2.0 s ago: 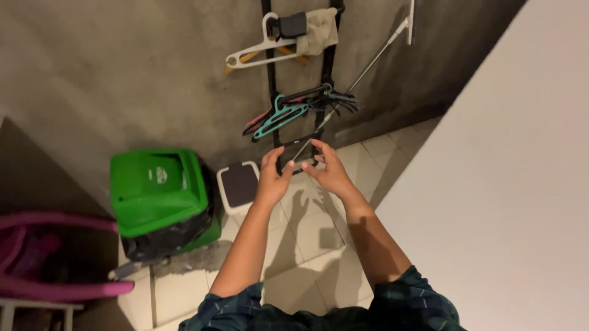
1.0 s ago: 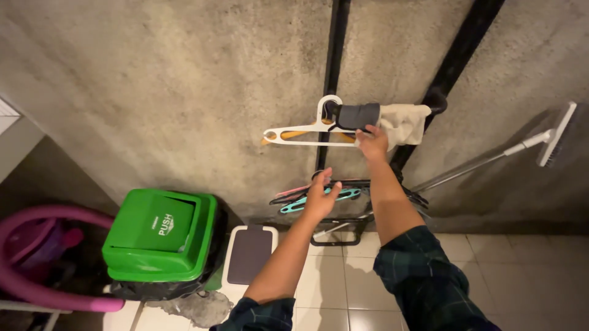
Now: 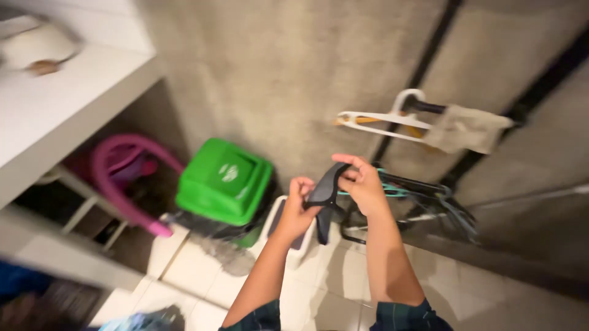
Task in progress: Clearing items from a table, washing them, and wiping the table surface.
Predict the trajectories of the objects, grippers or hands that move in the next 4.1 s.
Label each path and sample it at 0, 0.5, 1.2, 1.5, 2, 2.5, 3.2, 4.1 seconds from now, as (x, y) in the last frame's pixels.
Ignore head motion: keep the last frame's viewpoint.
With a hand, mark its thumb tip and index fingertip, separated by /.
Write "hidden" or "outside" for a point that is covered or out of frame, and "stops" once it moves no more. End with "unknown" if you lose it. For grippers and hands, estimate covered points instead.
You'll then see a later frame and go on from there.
grey and yellow cloth: (327, 191) outside outside outside outside outside outside outside
left hand: (323, 205)/(311, 184) outside unknown
right hand: (333, 179)/(336, 156) outside outside unknown

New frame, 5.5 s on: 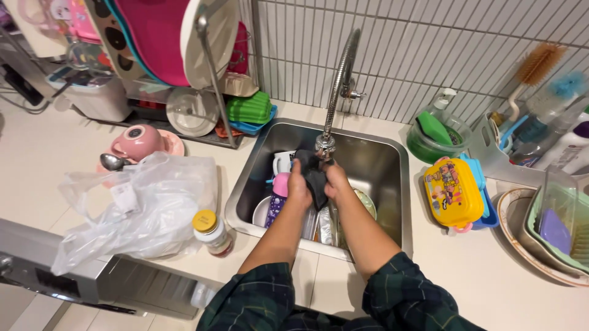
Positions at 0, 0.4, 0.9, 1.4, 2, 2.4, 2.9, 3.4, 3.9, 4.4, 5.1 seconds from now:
grey and yellow cloth: (313, 175) (315, 178) (313, 181) (314, 195) (312, 186) (308, 174) (308, 180) (309, 180) (309, 176) (312, 174) (311, 184)
left hand: (296, 158)/(311, 158) (311, 158)/(321, 162) (304, 155)/(316, 157) (306, 163)/(304, 179) (303, 163)/(300, 174) (299, 153)/(303, 156) (307, 173)/(305, 178) (308, 158)/(300, 163) (291, 153)/(293, 155) (298, 159)/(304, 161) (309, 168)/(314, 181)
right hand: (322, 149)/(319, 157) (309, 153)/(310, 156) (302, 157)/(304, 153) (311, 157)/(312, 154) (318, 162)/(325, 161) (308, 163)/(313, 162) (307, 156)/(310, 155) (314, 177)/(321, 167) (317, 195)/(323, 187) (312, 161)/(316, 154) (314, 154)/(312, 154)

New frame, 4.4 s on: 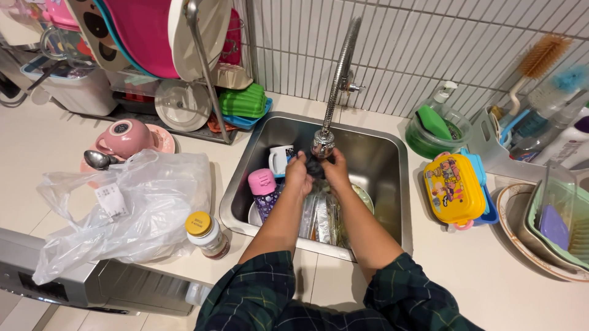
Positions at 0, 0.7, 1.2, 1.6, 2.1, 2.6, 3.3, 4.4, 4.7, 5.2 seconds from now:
grey and yellow cloth: (315, 167) (314, 178) (314, 173) (314, 171) (314, 169) (315, 174) (316, 187) (320, 189) (314, 178) (320, 182)
left hand: (300, 152)/(305, 155) (314, 161)/(318, 175) (300, 147)/(296, 148) (307, 156)/(310, 162) (311, 159)/(314, 167) (317, 165)/(314, 177) (314, 165)/(315, 168) (311, 168)/(314, 175) (303, 160)/(312, 179) (314, 171)/(312, 185)
right hand: (315, 154)/(319, 147) (317, 147)/(314, 147) (319, 161)/(319, 161) (307, 167)/(311, 157) (309, 154)/(307, 149) (318, 158)/(315, 159) (320, 163)/(318, 157) (321, 173)/(324, 174) (314, 167)/(314, 162) (316, 160)/(309, 166)

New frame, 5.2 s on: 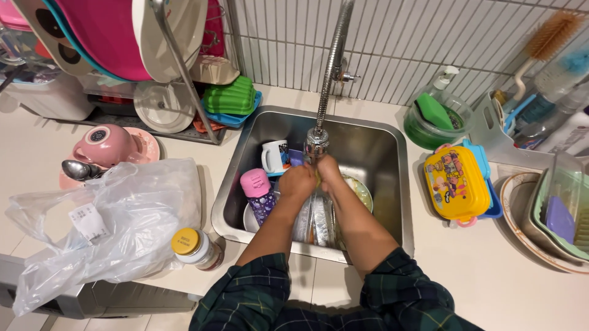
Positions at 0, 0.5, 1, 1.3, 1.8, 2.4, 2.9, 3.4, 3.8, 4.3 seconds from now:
left hand: (308, 163)/(308, 178) (293, 142)/(285, 149) (302, 154)/(303, 156) (292, 155)/(285, 165) (312, 163)/(318, 164) (306, 154)/(312, 167) (310, 164)/(308, 179) (300, 152)/(300, 165) (305, 157)/(305, 150) (302, 153)/(310, 171)
right hand: (310, 152)/(303, 158) (319, 158)/(323, 155) (303, 163)/(317, 150) (330, 148)/(329, 146) (316, 154)/(317, 150) (312, 159)/(309, 154) (320, 155)/(316, 160) (311, 159)/(315, 147) (309, 154)/(307, 148) (323, 158)/(316, 156)

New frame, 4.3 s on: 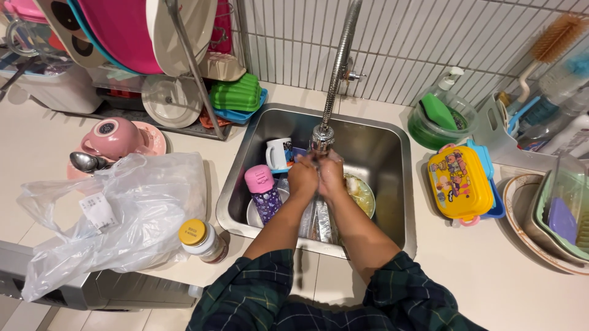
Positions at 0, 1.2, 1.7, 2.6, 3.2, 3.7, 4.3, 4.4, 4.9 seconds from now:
grey and yellow cloth: (316, 170) (352, 173) (350, 151) (328, 166) (306, 243) (257, 292) outside outside outside
small white bottle with yellow cap: (202, 241) (202, 241) (202, 241) (202, 241) (202, 241) (221, 267) outside outside outside
chrome faucet handle: (357, 76) (357, 76) (362, 64) (361, 77) (361, 77) (361, 77) hidden hidden hidden
left hand: (306, 151)/(314, 169) (351, 164)/(343, 178) (350, 144)/(340, 156) (340, 169)/(330, 156) (306, 231)/(298, 219) (257, 303)/(248, 282) outside outside outside
right hand: (326, 157)/(320, 154) (335, 146)/(334, 144) (365, 64)/(359, 65) (335, 168)/(335, 152) (233, 246)/(221, 202) (219, 290)/(209, 245) outside outside outside

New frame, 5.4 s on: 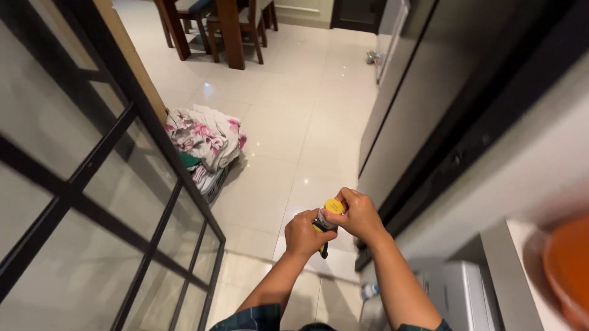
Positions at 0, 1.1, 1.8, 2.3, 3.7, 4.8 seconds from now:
grey and yellow cloth: (321, 236) (356, 70) (390, 66) (381, 62) (366, 55) (358, 85)
small white bottle with yellow cap: (330, 213) (367, 56) (405, 62) (397, 60) (374, 54) (378, 93)
dark steel refrigerator door: (451, 110) (451, 110) (531, 108) (501, 110) (346, 86) (351, 88)
left hand: (335, 232)/(324, 221) (366, 67)/(361, 67) (399, 64)/(401, 67) (388, 60)/(393, 65) (362, 51)/(380, 60) (351, 79)/(361, 94)
right hand: (325, 213)/(339, 206) (366, 45)/(377, 50) (417, 58)/(423, 78) (422, 59)/(417, 78) (320, 56)/(304, 62) (381, 95)/(380, 93)

